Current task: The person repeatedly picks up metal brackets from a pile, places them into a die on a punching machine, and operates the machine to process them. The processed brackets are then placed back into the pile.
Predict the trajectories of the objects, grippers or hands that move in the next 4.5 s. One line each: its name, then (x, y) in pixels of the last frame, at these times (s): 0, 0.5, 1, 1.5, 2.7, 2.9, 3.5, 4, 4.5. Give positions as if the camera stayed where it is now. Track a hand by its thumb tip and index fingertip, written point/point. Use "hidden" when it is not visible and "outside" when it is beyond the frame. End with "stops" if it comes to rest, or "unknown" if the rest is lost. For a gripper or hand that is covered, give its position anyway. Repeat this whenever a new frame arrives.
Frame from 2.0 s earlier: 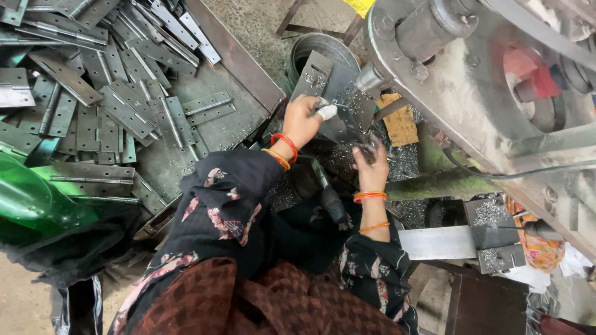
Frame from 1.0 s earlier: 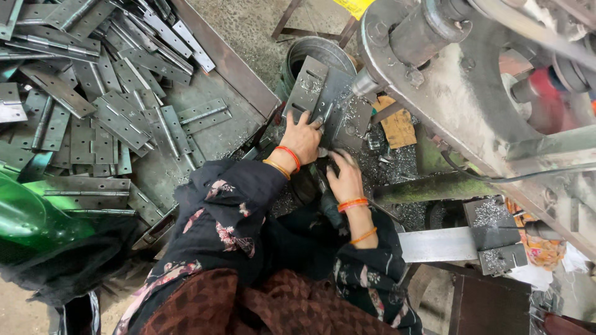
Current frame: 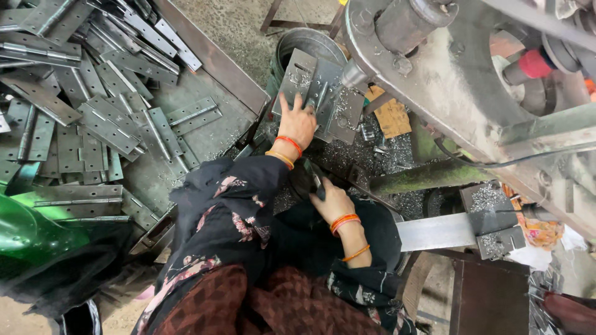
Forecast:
steel butt hinge: (320, 97) (322, 91) (327, 86) (328, 79) stops
steel butt hinge: (157, 134) (157, 134) (157, 134) (157, 134) (157, 134) (157, 134) (177, 125) (191, 117) (331, 120)
bent metal lever with dark grip: (317, 183) (313, 186) (308, 190) (308, 192) (312, 189) stops
left hand: (312, 124)/(308, 119) (313, 119)/(310, 114) (315, 119)/(313, 114) (321, 107)/(316, 105) (289, 107)/(281, 95) (221, 109)/(216, 96) (169, 126)/(147, 110) (150, 119)/(127, 94) (288, 117)/(289, 107)
right hand: (312, 198)/(323, 181) (307, 200)/(320, 182) (299, 206)/(312, 187) (300, 209)/(316, 186) (311, 208)/(317, 185) (314, 205)/(313, 180) (309, 208)/(313, 179) stops

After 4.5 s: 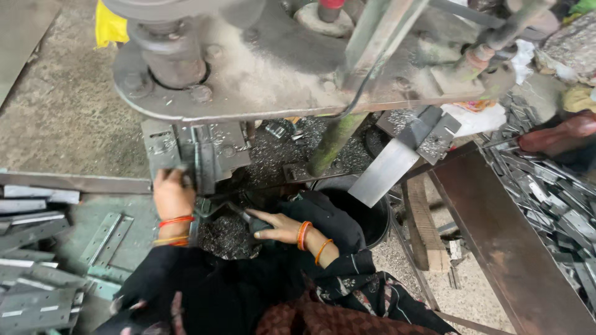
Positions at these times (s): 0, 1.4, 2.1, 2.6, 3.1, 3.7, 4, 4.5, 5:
steel butt hinge: (200, 167) (196, 144) (193, 146) (196, 139) (193, 132) (195, 124) (192, 126) (191, 161) (194, 165)
left hand: (188, 176)/(183, 168) (218, 165)/(213, 159) (216, 163)/(212, 161) (216, 158)/(214, 155) (222, 154)/(214, 147) (217, 145)/(209, 139) (214, 148)/(206, 141) (220, 187)/(217, 180) (219, 183)/(213, 178)
right hand: (259, 235)/(249, 208) (267, 243)/(264, 210) (266, 237)/(264, 211) (268, 229)/(268, 204) (268, 236)/(269, 211) (266, 240)/(267, 217) (264, 234)/(266, 210) (258, 229)/(261, 208) (260, 228)/(261, 203)

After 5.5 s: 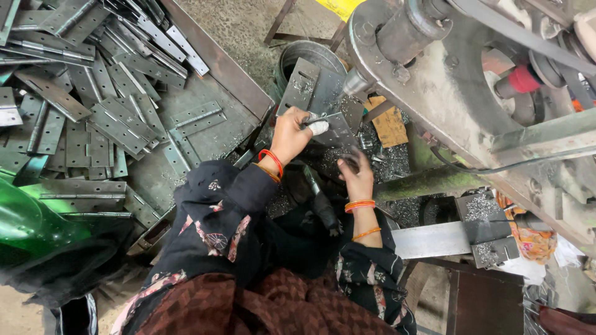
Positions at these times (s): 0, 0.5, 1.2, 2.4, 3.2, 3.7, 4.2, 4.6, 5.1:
steel butt hinge: (335, 138) (318, 134) (320, 119) (323, 106) (326, 96) (331, 86) stops
steel butt hinge: (180, 153) (180, 153) (180, 153) (180, 153) (180, 153) (180, 153) (183, 154) (185, 155) (192, 152)
bent metal lever with dark grip: (319, 198) (319, 198) (317, 187) (312, 198) (316, 190) (307, 198) (321, 195) stops
left hand: (322, 129)/(316, 121) (306, 127)/(306, 115) (310, 137)/(310, 131) (315, 129)/(311, 126) (319, 128)/(314, 122) (326, 121)/(318, 108) (213, 149)/(198, 139) (193, 170)/(186, 153) (188, 159)/(170, 141)
right hand: (339, 164)/(349, 151) (328, 163)/(329, 146) (312, 197)/(327, 176) (305, 212)/(319, 193) (309, 207)/(321, 189) (300, 212)/(312, 196) (324, 202)/(322, 184) stops

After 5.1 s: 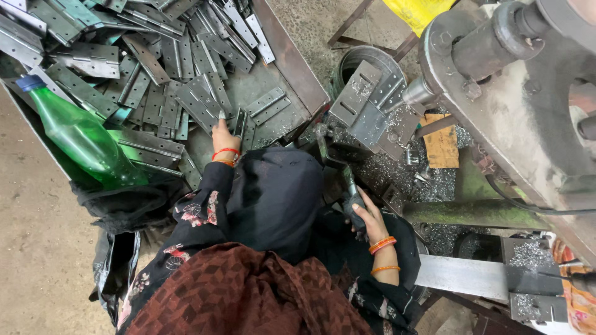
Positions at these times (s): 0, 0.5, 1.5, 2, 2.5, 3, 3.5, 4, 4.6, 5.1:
steel butt hinge: (240, 128) (283, 99) (372, 120) (371, 122) (374, 114) (374, 111) (376, 106) (386, 103) (390, 91) (380, 101)
bent metal lever with dark grip: (353, 197) (352, 198) (348, 193) (352, 190) (336, 204) (352, 190) (342, 200) (338, 202) (336, 201) (346, 191)
left hand: (234, 135)/(222, 115) (270, 103)/(267, 76) (356, 143)/(354, 136) (357, 154)/(355, 143) (359, 141)/(357, 132) (364, 136)/(359, 129) (365, 131)/(363, 125) (375, 124)/(372, 115) (377, 121)/(371, 112) (367, 135)/(359, 123)
right hand: (355, 206)/(355, 187) (353, 206)/(353, 188) (338, 209)/(357, 184) (343, 205)/(360, 181) (325, 214)/(345, 195) (344, 204)/(359, 187) (332, 209)/(348, 195) (326, 210)/(343, 197) (329, 208)/(346, 194) (339, 203)/(354, 189)

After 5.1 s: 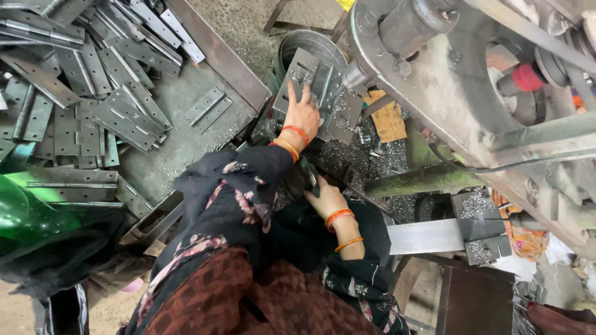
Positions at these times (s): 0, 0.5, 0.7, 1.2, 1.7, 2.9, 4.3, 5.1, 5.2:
steel butt hinge: (326, 87) (318, 111) (316, 118) (354, 124) (319, 116) (324, 95) (328, 93) (330, 85) (332, 82)
bent metal lever with dark grip: (312, 181) (314, 180) (315, 179) (321, 191) (321, 191) (315, 183) (311, 185) (301, 195) (304, 191)
left hand: (321, 121)/(311, 110) (308, 138)/(305, 128) (312, 131)/(311, 124) (333, 112)/(335, 111) (312, 132)/(311, 115) (317, 119)/(313, 114) (317, 120)/(314, 114) (321, 110)/(319, 106) (320, 114)/(317, 110)
right hand: (306, 195)/(319, 177) (307, 192)/(318, 174) (311, 189)/(321, 173) (361, 139)/(363, 135) (320, 152)/(325, 130) (307, 197)/(320, 177) (303, 198)/(318, 178) (293, 205)/(309, 186) (293, 205)/(308, 187)

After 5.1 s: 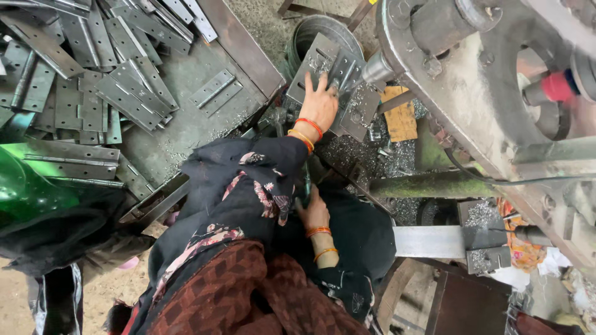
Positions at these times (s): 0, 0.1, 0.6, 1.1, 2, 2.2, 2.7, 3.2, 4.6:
steel butt hinge: (217, 92) (217, 92) (217, 92) (217, 92) (217, 101) (212, 103) (311, 97) (335, 106) (334, 97)
bent metal lever with dark grip: (305, 189) (308, 186) (316, 181) (316, 180) (321, 178) (322, 177) (319, 181) (323, 179) (311, 184)
left hand: (333, 103)/(331, 99) (333, 108)/(330, 102) (338, 96)/(331, 92) (318, 89)/(314, 76) (210, 116)/(195, 91) (204, 107)/(185, 84) (294, 93)/(293, 62) (318, 124)/(318, 113) (329, 108)/(326, 99)
right hand: (297, 199)/(314, 181) (296, 199)/(313, 182) (306, 194)/(322, 175) (307, 194)/(320, 175) (322, 187)/(321, 167) (323, 187)/(321, 167) (321, 188)/(321, 167) (321, 190)/(324, 168) (302, 195)/(318, 177)

